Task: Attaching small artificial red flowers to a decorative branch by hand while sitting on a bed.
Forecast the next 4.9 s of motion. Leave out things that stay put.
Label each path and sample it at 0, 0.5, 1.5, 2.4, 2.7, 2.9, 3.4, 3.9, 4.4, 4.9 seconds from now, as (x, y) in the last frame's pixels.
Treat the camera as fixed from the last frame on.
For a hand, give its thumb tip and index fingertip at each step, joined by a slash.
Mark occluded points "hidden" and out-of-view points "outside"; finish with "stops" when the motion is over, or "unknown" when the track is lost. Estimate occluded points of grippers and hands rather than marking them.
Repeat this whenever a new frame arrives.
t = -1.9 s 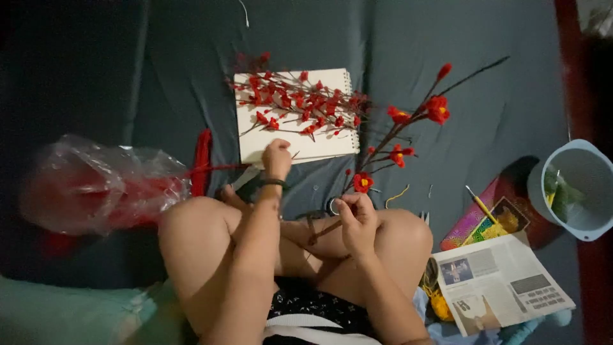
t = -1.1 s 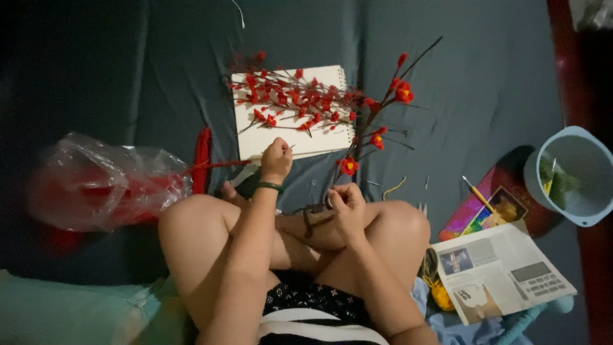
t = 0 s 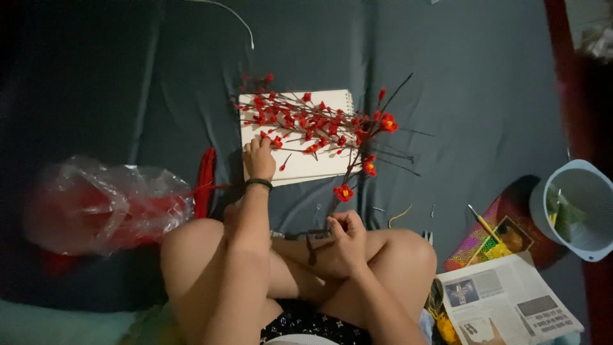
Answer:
long branch with red blossoms: (364, 144) (367, 141) (384, 166) (440, 243) (446, 297) (453, 307) (370, 231) (256, 269) (256, 193) (277, 184)
small red flower on wire stem: (276, 143) (270, 144) (318, 241) (338, 257) (345, 288) (348, 307) (331, 290) (331, 317) (318, 308) (324, 300)
left hand: (269, 148)/(268, 144) (263, 148)/(262, 147) (325, 240)/(331, 232) (331, 254)/(326, 236) (339, 277)/(319, 242) (343, 287)/(323, 246) (355, 300)/(342, 266) (351, 284)/(340, 275) (324, 289)/(304, 290) (331, 285)/(317, 281)
right hand: (331, 219)/(333, 222) (332, 217)/(332, 220) (329, 237)/(333, 234) (340, 271)/(357, 282) (359, 281)/(375, 288) (352, 314)/(361, 306) (353, 283)/(362, 299) (349, 319)/(356, 331) (316, 299)/(326, 299) (327, 291)/(332, 296)

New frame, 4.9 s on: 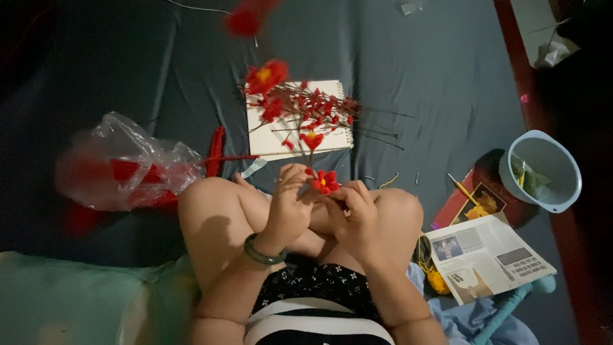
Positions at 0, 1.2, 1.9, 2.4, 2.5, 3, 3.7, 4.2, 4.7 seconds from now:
long branch with red blossoms: (285, 105) (359, 105) (426, 142) (429, 152) (434, 158) (407, 110) (332, 108) (355, 111) (419, 114)
small red flower on wire stem: (325, 182) (314, 184) (346, 165) (351, 169) (351, 172) (345, 178) (311, 190) (308, 188) (348, 172)
left hand: (329, 193)/(318, 192) (328, 198)/(324, 191) (333, 194)/(331, 192) (335, 198)/(334, 192) (331, 202)/(332, 199) (330, 209)/(333, 208) (329, 200)/(319, 194) (323, 198)/(320, 200) (332, 208)/(330, 203)
right hand: (326, 197)/(331, 199) (318, 208)/(324, 209) (336, 187)/(341, 192) (337, 191)/(345, 194) (339, 192)/(346, 196) (341, 208)/(347, 202) (319, 207)/(325, 206) (311, 208)/(315, 205) (332, 193)/(342, 199)

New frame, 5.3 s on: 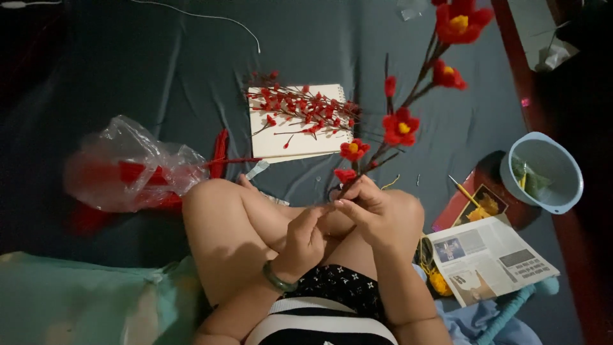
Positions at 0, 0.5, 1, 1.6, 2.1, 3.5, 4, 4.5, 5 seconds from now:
long branch with red blossoms: (402, 110) (414, 116) (422, 132) (406, 127) (426, 139) (335, 117) (323, 113) (342, 136) (357, 150)
small red flower on wire stem: (345, 175) (338, 179) (345, 185) (358, 180) (352, 200) (314, 190) (318, 189) (325, 229) (334, 239)
left hand: (320, 214)/(335, 204) (319, 215)/(324, 206) (317, 217)/(325, 207) (327, 221)/(338, 204) (322, 227)/(327, 217) (318, 199)/(324, 204) (334, 207)/(331, 194) (327, 223)/(319, 213) (334, 233)/(337, 225)
right hand: (337, 204)/(346, 204) (337, 204)/(337, 198) (338, 207)/(345, 208) (341, 197)/(346, 202) (343, 209)/(337, 200) (319, 214)/(326, 213) (326, 212)/(329, 215) (332, 224)/(333, 224) (334, 223)/(332, 222)

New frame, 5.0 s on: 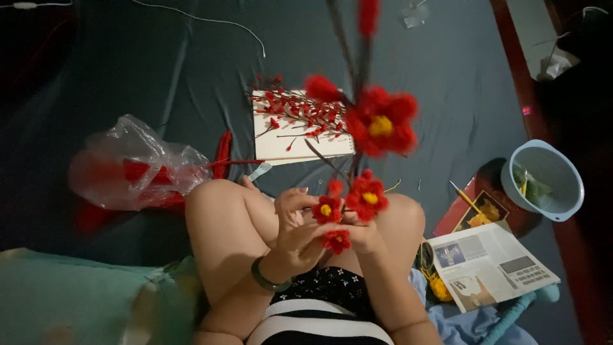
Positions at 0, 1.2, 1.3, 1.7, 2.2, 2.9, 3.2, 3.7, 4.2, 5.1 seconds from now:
long branch with red blossoms: (359, 153) (400, 160) (303, 113) (323, 100) (314, 116) (375, 103) (376, 104) (294, 114) (275, 126) (275, 114)
small red flower on wire stem: (336, 241) (335, 199) (312, 188) (314, 175) (317, 181) (360, 160) (356, 164) (329, 175) (318, 194) (316, 188)
small red bud on short stem: (289, 147) (289, 147) (289, 147) (289, 147) (289, 147) (288, 149) (291, 150) (333, 151) (328, 166) (339, 182)
left hand: (336, 235)/(339, 226) (319, 206)/(325, 201) (320, 204)/(328, 200) (315, 203)/(321, 201) (319, 197)/(325, 198) (289, 155)/(280, 150) (288, 154)/(285, 155) (326, 167)/(325, 157) (327, 177)/(330, 165) (342, 196)/(335, 190)
right hand: (336, 225)/(334, 225) (329, 201)/(330, 200) (325, 198)/(324, 194) (324, 194)/(320, 188) (325, 189)/(323, 190) (358, 174)/(361, 171) (352, 175)/(359, 174) (340, 181)/(341, 180) (331, 202)/(340, 187) (330, 196)/(333, 196)

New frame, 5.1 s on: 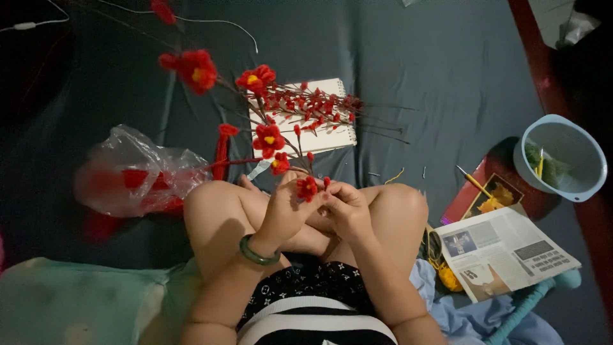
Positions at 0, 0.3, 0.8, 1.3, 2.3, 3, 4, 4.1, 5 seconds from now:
long branch with red blossoms: (259, 115) (253, 111) (241, 115) (252, 110) (299, 96) (316, 99) (266, 119) (273, 109) (312, 104)
small red flower on wire stem: (306, 188) (298, 187) (295, 184) (295, 183) (311, 172) (308, 169) (302, 174) (301, 172) (319, 167)
left hand: (331, 196)/(324, 190) (323, 194)/(316, 194) (327, 193)/(320, 191) (327, 192)/(318, 188) (330, 200)/(322, 189) (319, 189)/(314, 192) (319, 181)/(314, 181) (314, 181)/(311, 183) (328, 201)/(321, 183)

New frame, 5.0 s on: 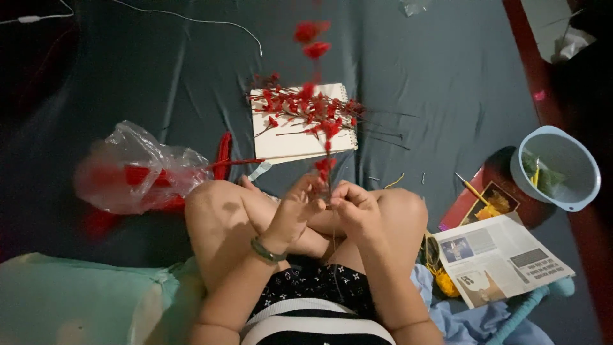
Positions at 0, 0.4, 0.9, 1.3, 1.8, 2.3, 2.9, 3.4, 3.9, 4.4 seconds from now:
long branch with red blossoms: (319, 105) (407, 112) (428, 132) (401, 110) (440, 149) (440, 160) (316, 126) (307, 108) (286, 109) (297, 105)
small red flower on wire stem: (324, 168) (361, 161) (362, 186) (351, 174) (377, 193) (373, 200) (331, 197) (310, 181) (308, 178) (321, 172)
small red bud on short stem: hidden (347, 166) (353, 176) (359, 185) (359, 181) (353, 185) (338, 187) (325, 188) (320, 191) (310, 194)
left hand: (333, 201)/(325, 184) (336, 198)/(334, 187) (327, 201)/(334, 197) (335, 207)/(345, 206) (332, 207)/(332, 202) (323, 208)/(337, 202) (333, 204)/(319, 198) (324, 202)/(321, 203) (325, 207)/(321, 196) (318, 196)/(309, 194)
right hand: (330, 199)/(333, 200) (341, 188)/(341, 190) (338, 195)/(341, 199) (344, 181)/(350, 184) (337, 201)/(357, 215) (334, 212)/(372, 199) (321, 209)/(335, 209) (313, 224)/(323, 217) (321, 211)/(324, 212) (324, 205)/(325, 212)

